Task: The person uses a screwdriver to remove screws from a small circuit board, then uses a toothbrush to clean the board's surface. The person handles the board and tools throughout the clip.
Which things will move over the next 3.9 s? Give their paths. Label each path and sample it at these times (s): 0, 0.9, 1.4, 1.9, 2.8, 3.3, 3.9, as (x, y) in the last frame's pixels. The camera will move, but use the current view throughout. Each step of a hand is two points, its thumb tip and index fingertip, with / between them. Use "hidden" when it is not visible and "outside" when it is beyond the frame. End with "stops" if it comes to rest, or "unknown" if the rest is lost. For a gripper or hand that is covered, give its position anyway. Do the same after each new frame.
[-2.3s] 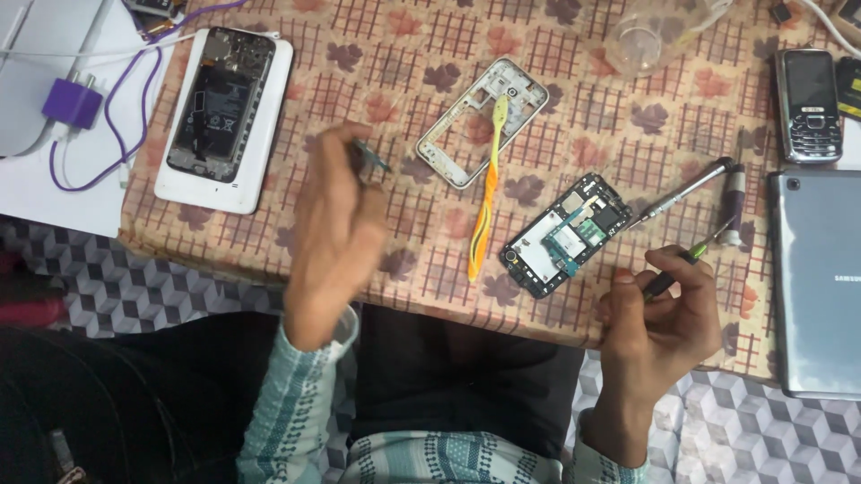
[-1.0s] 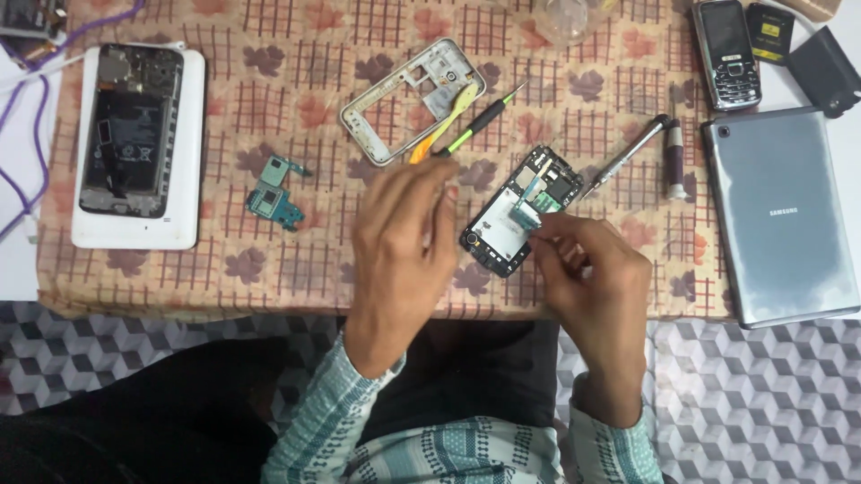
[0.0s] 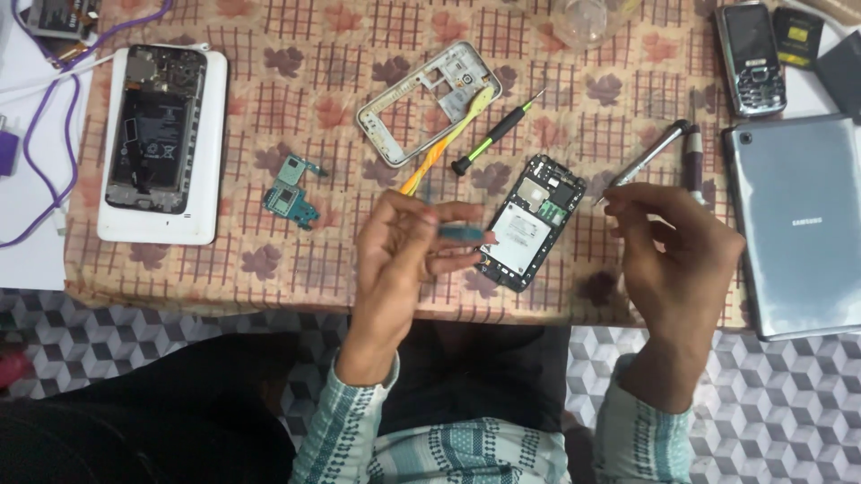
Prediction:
yellow-orange toothbrush: (445, 141) (495, 131) (654, 278) (490, 277) (490, 291) (471, 310) (488, 289)
narrow teal circuit board: (455, 231) (382, 243) (453, 246) (519, 264) (511, 267) (474, 242) (442, 256)
left hand: (429, 209)/(436, 210) (317, 220)/(351, 215) (371, 203)/(408, 225) (450, 191)/(538, 237) (458, 193)/(530, 254) (393, 167)/(459, 234) (401, 216)/(483, 218)
right hand: (621, 196)/(614, 183) (474, 131)/(496, 139) (568, 319)/(574, 295) (506, 306)/(513, 280) (512, 316)/(513, 290) (502, 331)/(502, 307) (510, 319)/(513, 295)

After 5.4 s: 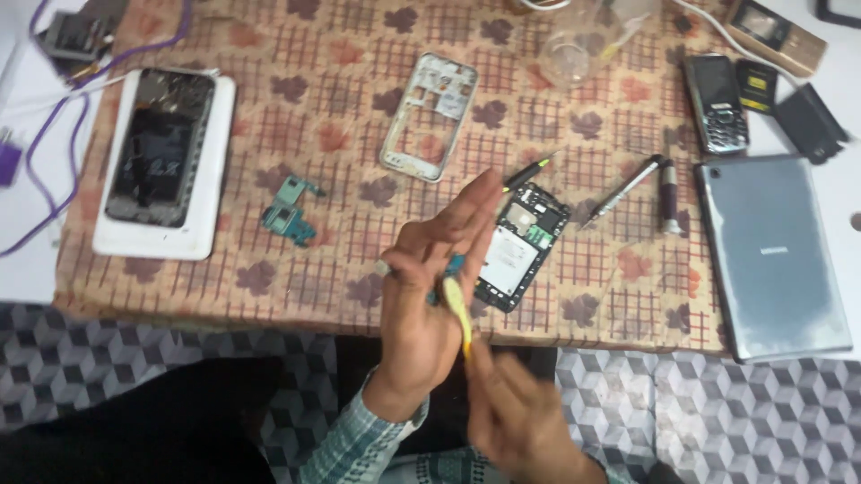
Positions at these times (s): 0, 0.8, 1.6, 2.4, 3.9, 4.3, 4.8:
yellow-orange toothbrush: (465, 336) (573, 255) (580, 269) (497, 278) (489, 310) (518, 320) (501, 326)
narrow teal circuit board: (451, 272) hidden hidden (474, 288) (449, 278) (449, 281) (468, 282)
left hand: (392, 251)/(468, 239) (450, 204)/(452, 266) (443, 214)/(451, 238) (425, 212)/(524, 195) (415, 181)/(464, 198) (415, 161)/(432, 226) (442, 174)/(464, 229)
right hand: (478, 357)/(482, 322) (578, 287)/(565, 263) (583, 297)/(571, 277) (518, 324)/(505, 281) (504, 353)/(497, 319) (520, 354)/(524, 329) (503, 362)/(500, 334)

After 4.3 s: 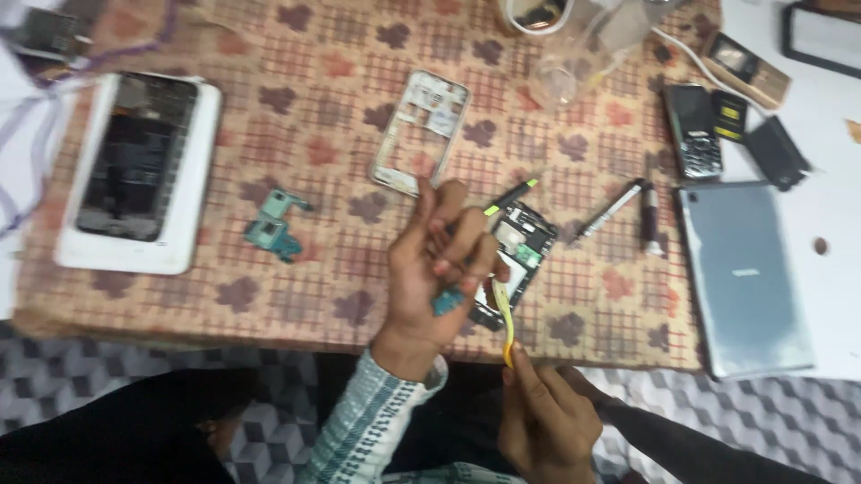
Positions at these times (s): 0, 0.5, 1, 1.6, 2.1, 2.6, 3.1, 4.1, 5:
yellow-orange toothbrush: (509, 336) (491, 342) (558, 338) (646, 301) (661, 310) (633, 327) (520, 327) (496, 367) (490, 328)
narrow teal circuit board: (447, 298) (465, 299) (468, 301) (477, 288) (476, 291) (469, 287) (459, 291) (452, 303) (451, 329)
left hand: (415, 177)/(431, 243) (440, 191)/(462, 247) (434, 192)/(451, 251) (432, 191)/(453, 241) (442, 200)/(459, 242) (438, 197)/(449, 247) (433, 199)/(451, 250) (406, 214)/(437, 263) (434, 221)/(507, 241)
right hand: (510, 370)/(516, 346) (492, 377)/(492, 350) (541, 380)/(556, 352) (557, 314)/(565, 346) (560, 309)/(562, 345) (595, 341)/(547, 356) (523, 355)/(519, 371) (497, 388)/(503, 403) (492, 349)/(501, 368)

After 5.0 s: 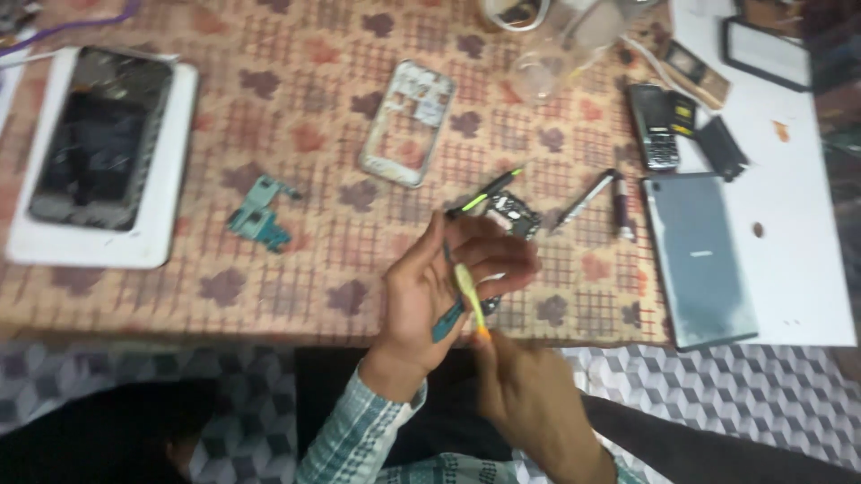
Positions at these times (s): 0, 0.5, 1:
yellow-orange toothbrush: (478, 316) (472, 337) (622, 217)
narrow teal circuit board: (448, 315) (431, 291) (439, 263)
left hand: (430, 210)/(500, 229) (388, 187)/(414, 225) (455, 250)/(444, 201)
right hand: (482, 335)/(489, 354) (487, 362)/(492, 384) (603, 244)/(621, 222)

